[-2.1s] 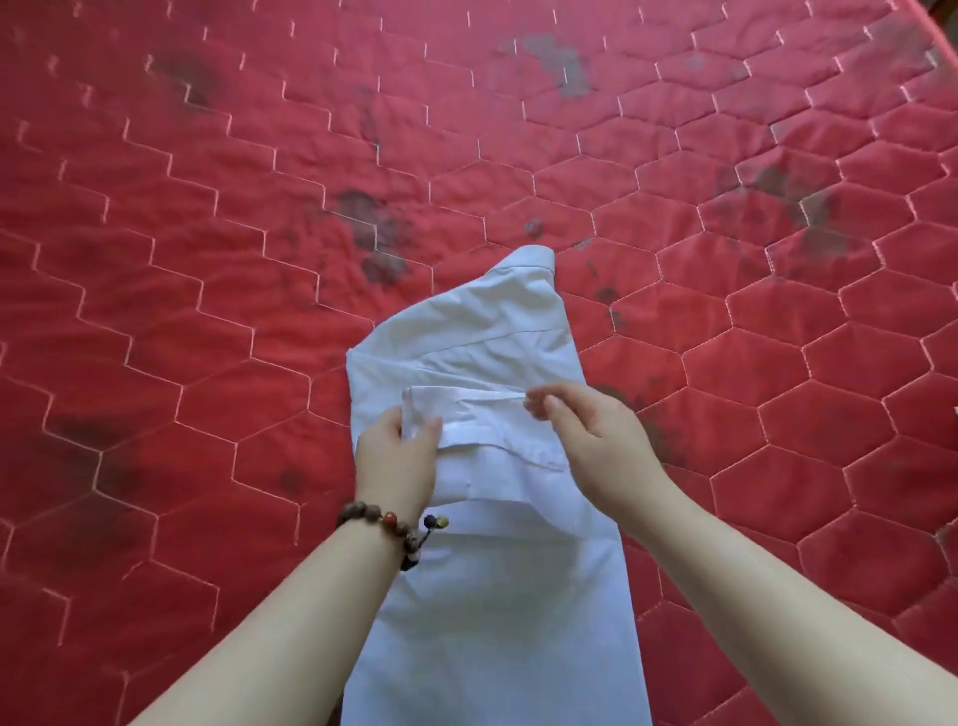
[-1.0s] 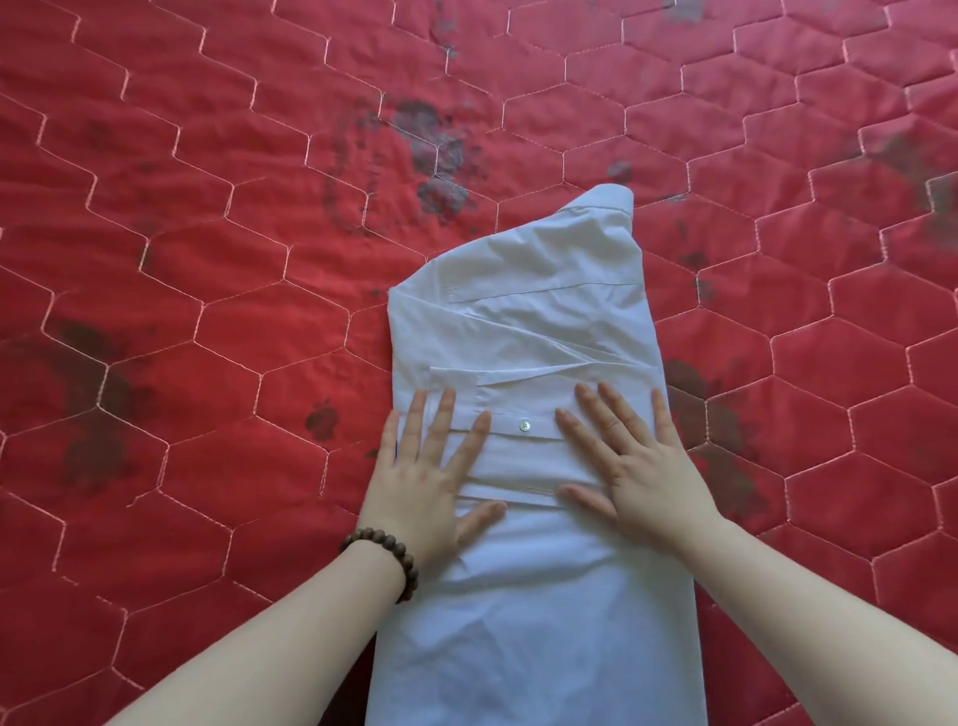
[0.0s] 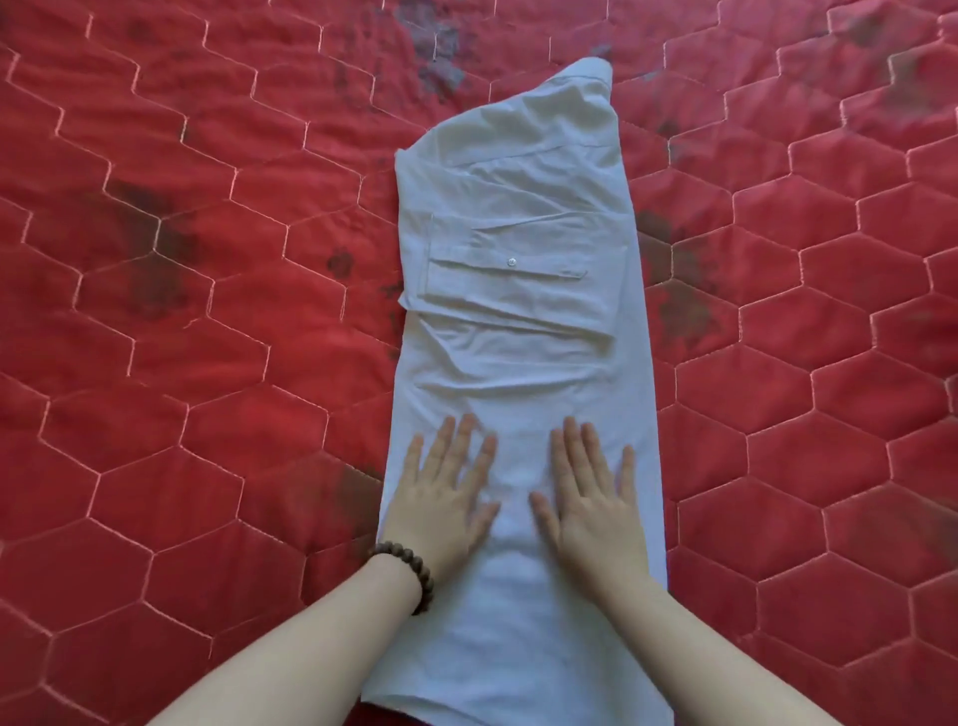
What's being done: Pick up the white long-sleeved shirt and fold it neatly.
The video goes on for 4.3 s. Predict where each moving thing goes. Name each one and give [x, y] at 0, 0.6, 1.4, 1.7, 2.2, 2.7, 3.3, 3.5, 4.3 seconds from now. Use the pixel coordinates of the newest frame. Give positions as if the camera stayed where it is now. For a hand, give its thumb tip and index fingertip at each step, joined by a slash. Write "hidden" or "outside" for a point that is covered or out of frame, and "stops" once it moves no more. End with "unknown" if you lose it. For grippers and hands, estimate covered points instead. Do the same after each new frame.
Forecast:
white long-sleeved shirt: [524, 382] [524, 382] [515, 324] [514, 333] [507, 282] [510, 271] [505, 248] stops
left hand: [493, 497]/[484, 437] [350, 556]/[407, 519] [413, 364]/[416, 378] [419, 293]/[399, 295] [394, 176]/[397, 175] [387, 146]/[374, 136] [441, 217]/[424, 168] [484, 294]/[469, 240] [418, 383]/[429, 345]
right hand: [536, 489]/[559, 433] [705, 610]/[631, 534] [604, 367]/[600, 373] [602, 278]/[599, 288] [588, 127]/[587, 140] [611, 151]/[629, 153] [574, 206]/[596, 171] [532, 266]/[537, 230] [616, 386]/[600, 351]

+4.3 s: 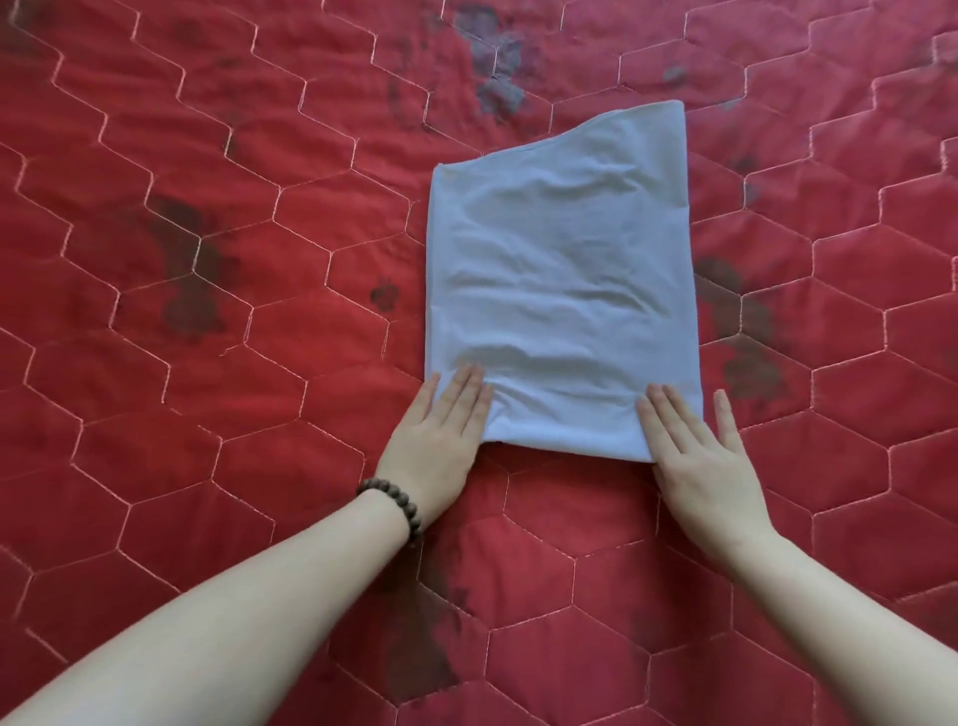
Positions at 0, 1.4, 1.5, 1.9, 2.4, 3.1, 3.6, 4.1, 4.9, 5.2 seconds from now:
white long-sleeved shirt: [563, 292] [562, 313] [555, 313] [560, 337] [756, 125] [627, 292] [567, 364] [521, 367] [548, 355] [548, 355]
left hand: [461, 430]/[473, 388] [623, 313]/[711, 274] [645, 343]/[718, 327] [608, 288]/[613, 284] [631, 18]/[653, 4] [451, 314]/[475, 290] [452, 337]/[454, 295] [419, 274]/[427, 240] [502, 296]/[484, 243] [487, 422]/[486, 365]
right hand: [673, 450]/[656, 406] [652, 372]/[722, 341] [651, 367]/[694, 359] [680, 370]/[689, 370] outside [646, 444]/[629, 422] [556, 399]/[566, 366] [626, 377]/[644, 319] [584, 291]/[605, 253] [568, 415]/[581, 365]

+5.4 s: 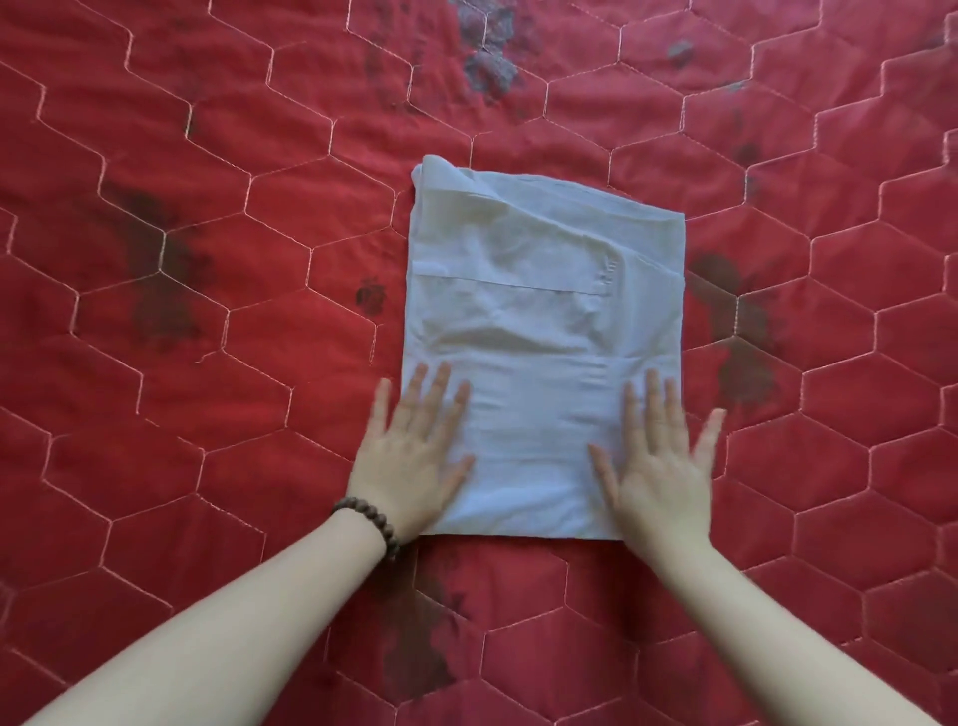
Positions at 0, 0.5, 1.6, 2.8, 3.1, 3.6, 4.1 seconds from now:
white long-sleeved shirt: [542, 356] [542, 356] [552, 317] [537, 326] [544, 345] [606, 472] hidden
left hand: [468, 454]/[463, 386] [360, 392]/[415, 364] [430, 297]/[418, 328] [488, 310]/[451, 251] [467, 322]/[449, 262] [489, 424]/[465, 351] unknown
right hand: [591, 442]/[628, 383] [729, 444]/[684, 374] [664, 330]/[665, 357] [601, 308]/[634, 273] [613, 332]/[636, 287] [728, 463]/[765, 400] unknown

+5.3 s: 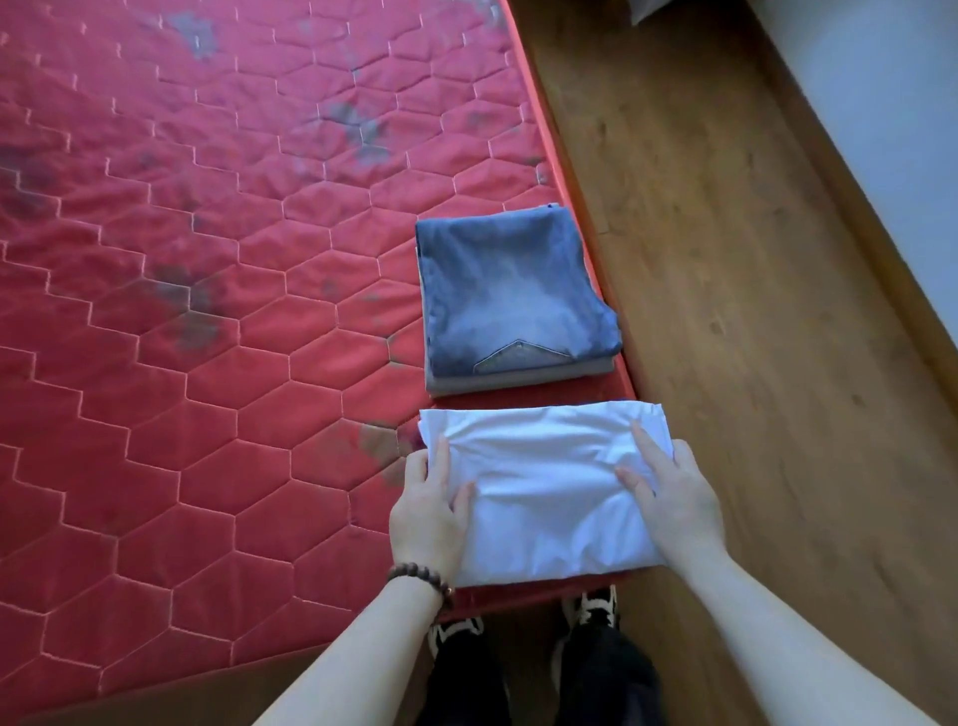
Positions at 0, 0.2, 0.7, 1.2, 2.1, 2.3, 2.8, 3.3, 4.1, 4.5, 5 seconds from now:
white long-sleeved shirt: [546, 491] [540, 481] [542, 480] [542, 480] [546, 483] [545, 465] [508, 284] [508, 296] [508, 296] [506, 297] [503, 286]
folded blue and maroon tops: [541, 484] [541, 484] [541, 484] [541, 484] [550, 489] [562, 458] [516, 289] [511, 297] [511, 297] [508, 296] [505, 287]
folded blue jeans and grey trousers stack: [513, 296] [513, 296] [513, 296] [513, 296] [513, 296] [513, 296] [513, 296] [513, 296] [513, 296] [513, 296] [512, 328]
left hand: [467, 481]/[442, 434] [468, 477]/[446, 436] [524, 486]/[516, 445] [499, 477]/[482, 436] [503, 493]/[473, 427] [498, 478]/[464, 404] [466, 286]/[432, 223] [482, 273]/[479, 235] [475, 284]/[460, 245] [467, 295]/[440, 247] [465, 293]/[433, 241]
right hand: [621, 466]/[637, 420] [603, 470]/[612, 426] [534, 482]/[529, 445] [586, 457]/[596, 416] [594, 473]/[601, 425] [597, 451]/[604, 399] [558, 272]/[571, 225] [551, 255]/[558, 216] [549, 274]/[563, 231] [547, 280]/[565, 233] [543, 266]/[564, 216]

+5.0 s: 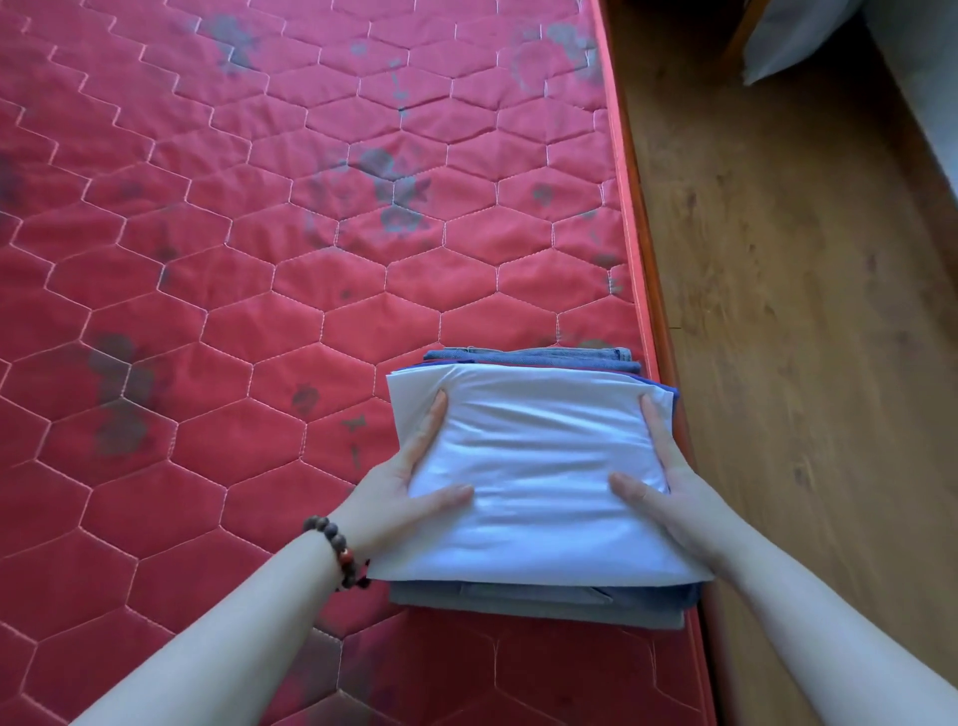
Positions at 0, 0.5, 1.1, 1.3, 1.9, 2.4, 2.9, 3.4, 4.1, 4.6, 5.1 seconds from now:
white long-sleeved shirt: [534, 476] [521, 477] [485, 516] [357, 652] hidden hidden hidden hidden hidden outside outside
folded blue and maroon tops: [537, 479] [527, 480] [494, 519] hidden hidden hidden hidden hidden hidden hidden hidden
folded blue jeans and grey trousers stack: [539, 506] [521, 516] [492, 589] outside hidden hidden hidden hidden hidden outside outside
left hand: [473, 488]/[443, 389] [451, 492]/[427, 390] [407, 553]/[357, 427] outside/[43, 534] unknown
right hand: [602, 466]/[648, 385] [605, 491]/[635, 399] [583, 514]/[609, 396] [537, 629]/[574, 389] unknown

